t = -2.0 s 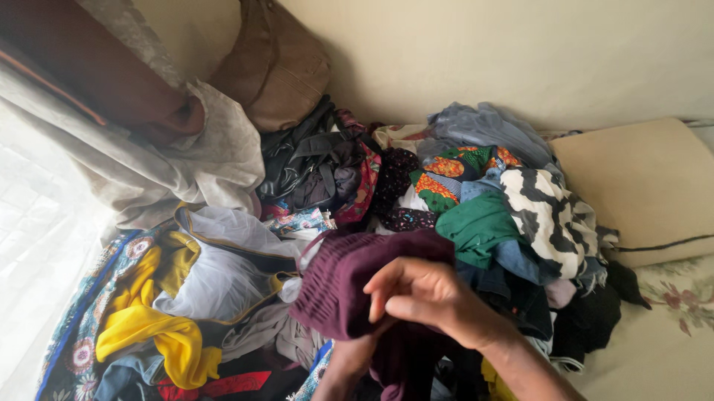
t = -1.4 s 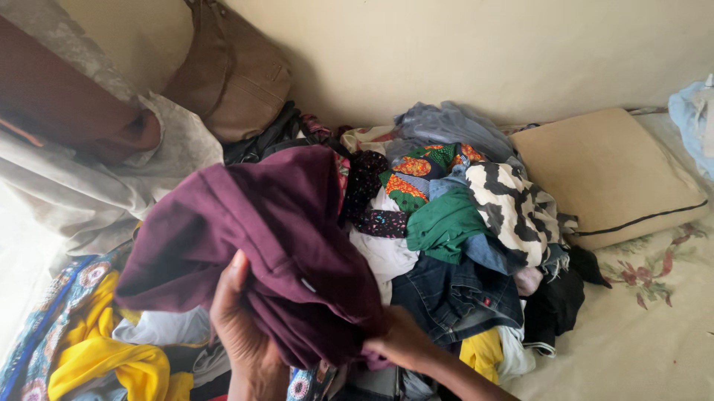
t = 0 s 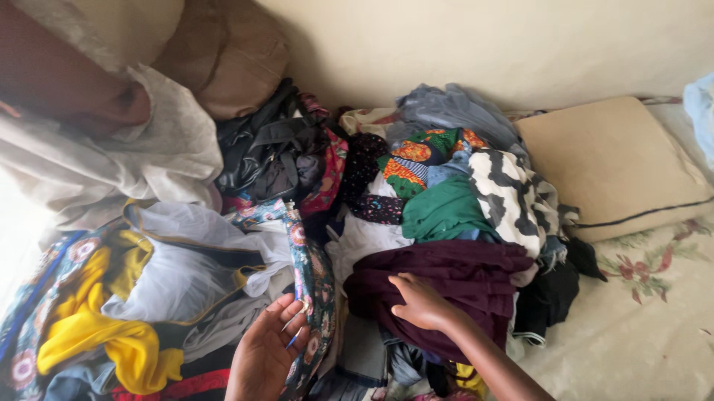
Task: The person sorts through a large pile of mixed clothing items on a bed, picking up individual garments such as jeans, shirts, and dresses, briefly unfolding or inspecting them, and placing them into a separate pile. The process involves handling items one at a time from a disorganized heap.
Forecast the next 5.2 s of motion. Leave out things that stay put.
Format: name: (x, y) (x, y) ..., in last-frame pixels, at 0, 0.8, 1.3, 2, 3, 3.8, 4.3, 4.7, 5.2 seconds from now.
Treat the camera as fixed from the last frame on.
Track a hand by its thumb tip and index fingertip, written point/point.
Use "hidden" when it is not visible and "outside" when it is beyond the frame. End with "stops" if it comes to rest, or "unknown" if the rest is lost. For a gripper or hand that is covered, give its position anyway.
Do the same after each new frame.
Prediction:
gold and white tulle dress: (178, 267) (178, 267) (178, 267) (178, 267) (185, 272) (155, 300) (185, 288) (195, 288) (68, 315)
left hand: (271, 308)/(289, 298) (298, 375)/(284, 358) (284, 400)/(277, 363) (150, 337)/(142, 326) (155, 298)/(153, 309) (171, 374)/(161, 370) (153, 335)/(130, 338) (191, 318)/(180, 337) outside
right hand: (395, 307)/(393, 276) (319, 321)/(304, 311) (275, 330)/(265, 315) (256, 310)/(248, 292) (264, 302)/(253, 288) (253, 309)/(244, 294) (244, 316)/(234, 300) (270, 309)/(260, 293) (249, 311)/(237, 294)

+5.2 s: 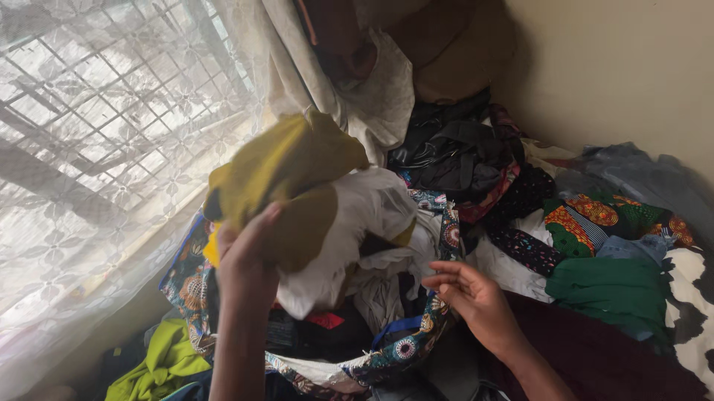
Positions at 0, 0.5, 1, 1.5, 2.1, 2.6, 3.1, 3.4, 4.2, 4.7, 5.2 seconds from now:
gold and white tulle dress: (318, 212) (357, 262) (398, 264) (393, 257) (526, 195) (483, 268) (485, 269) (498, 260) (573, 272) (565, 319) (564, 297)
left hand: (271, 218)/(278, 202) (348, 256)/(347, 239) (486, 330)/(489, 313) (424, 288)/(419, 247) (400, 264)/(367, 222) (425, 296)/(419, 251) (386, 326)/(390, 307) (425, 308)/(428, 290) outside/(531, 388) (589, 316)/(577, 284) (672, 275)/(687, 296)
right hand: (442, 287)/(433, 265) (439, 308)/(433, 274) (441, 322)/(435, 305) (455, 276)/(446, 264) (671, 164)/(600, 155) (561, 286)/(550, 274) (569, 288)/(575, 276) (591, 274)/(602, 256) outside (695, 296)/(680, 265) outside/(691, 317)

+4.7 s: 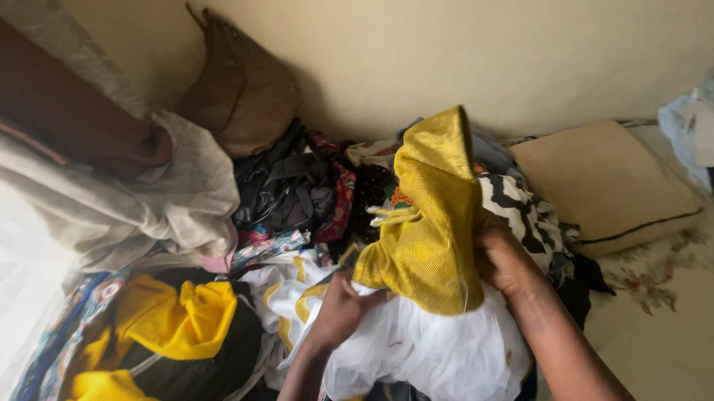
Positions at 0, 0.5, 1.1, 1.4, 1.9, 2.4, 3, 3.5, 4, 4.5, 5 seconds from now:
gold and white tulle dress: (424, 284) (420, 264) (518, 243) (650, 148) (602, 235) (563, 237) stops
small white garment: (277, 287) (277, 287) (277, 287) (277, 287) (277, 287) (277, 287) (277, 287) (277, 287) (277, 287) (271, 336) (232, 371)
left hand: (395, 295)/(384, 269) (411, 237)/(433, 244) (438, 234)/(441, 219) (396, 259)/(408, 244) (388, 273)/(395, 263) (380, 285)/(384, 276) (273, 397)/(257, 383) outside (266, 352)/(262, 345) (227, 344)/(219, 342) (139, 388)/(155, 357)
right hand: (459, 230)/(446, 210) (471, 336)/(461, 248) (557, 233)/(566, 205) (637, 159)/(706, 108) (555, 271)/(559, 241) (497, 241)/(495, 222) (323, 314)/(309, 294) (302, 352)/(294, 347) (288, 336)/(282, 321) (312, 324)/(307, 309) (303, 341)/(293, 328)

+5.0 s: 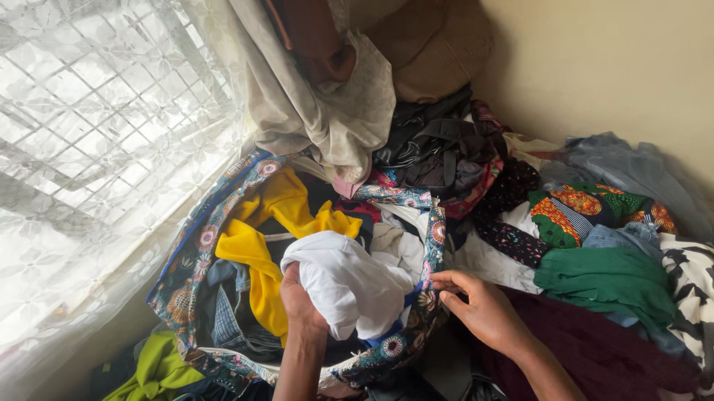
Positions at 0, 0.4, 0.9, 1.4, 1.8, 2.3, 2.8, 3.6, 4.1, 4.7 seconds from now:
small white garment: (346, 281) (354, 270) (404, 245) (457, 240) (452, 271) (434, 259) (413, 267) (381, 227) (420, 264) (432, 279)
left hand: (299, 255)/(318, 238) (308, 242)/(329, 226) (332, 256)/(324, 230) (349, 279)/(361, 255) (448, 296)/(434, 258) (410, 254)/(398, 266) (392, 245)/(391, 232) (267, 214)/(264, 211) (465, 270)/(468, 262) (386, 253)/(390, 245)
right hand: (441, 293)/(432, 277) (418, 305)/(411, 286) (515, 240)/(503, 228) (581, 225)/(575, 210) (526, 258)/(525, 250) (525, 258)/(521, 246) (510, 257)/(518, 242) (552, 169)/(550, 162) (454, 265)/(458, 237) (521, 250)/(494, 237)

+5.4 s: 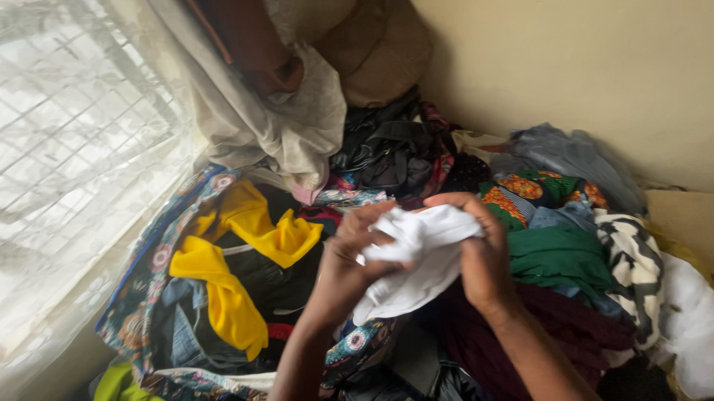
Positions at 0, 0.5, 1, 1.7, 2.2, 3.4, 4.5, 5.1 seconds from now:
small white garment: (413, 254) (440, 251) (442, 234) (536, 248) (497, 282) (478, 282) stops
bright yellow garment with drawstring: (229, 251) (229, 251) (229, 251) (229, 251) (229, 251) (229, 251) (236, 247) (255, 236)
left hand: (403, 265)/(391, 251) (454, 263)/(441, 245) (427, 225)/(395, 176) (390, 310)/(386, 288) (390, 335)/(381, 316) (231, 279)/(192, 281) (221, 261)/(201, 267) (272, 265)/(269, 251)
right hand: (453, 230)/(433, 206) (436, 292)/(424, 244) (450, 261)/(453, 217) (550, 247)/(570, 211) (449, 282)/(449, 252) (383, 277)/(371, 261) (390, 270)/(379, 247) (385, 269)/(375, 249)

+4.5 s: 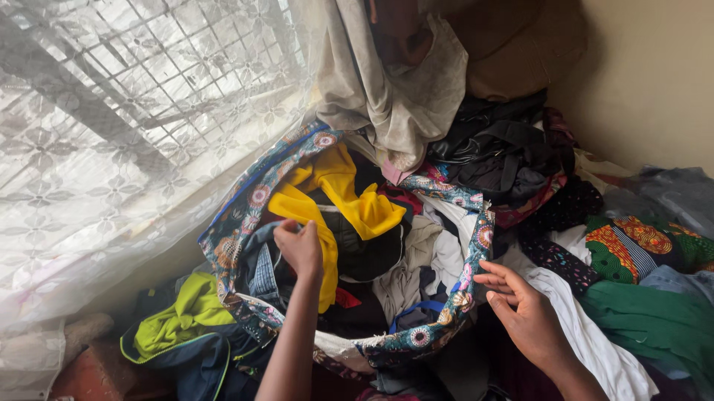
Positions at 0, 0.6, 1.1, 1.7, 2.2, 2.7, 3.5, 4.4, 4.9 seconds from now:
bright yellow garment with drawstring: (324, 212) (346, 207) (379, 246) (407, 266) (413, 257) (419, 277) (438, 303) (421, 313) (455, 283)
left hand: (309, 221)/(290, 221) (358, 242)/(358, 227) (474, 357)/(487, 352) (379, 253)/(417, 244) (413, 285)/(417, 262) (431, 316)/(436, 287) (424, 269)/(437, 272) (423, 255)/(443, 250) (368, 224)/(376, 223)
right hand: (490, 293)/(482, 264) (484, 290)/(477, 264) (454, 276)/(427, 279) (468, 355)/(437, 320) (471, 301)/(460, 267) (484, 297)/(459, 289) (458, 291)/(451, 261) (427, 306)/(420, 287) (554, 251)/(534, 236)

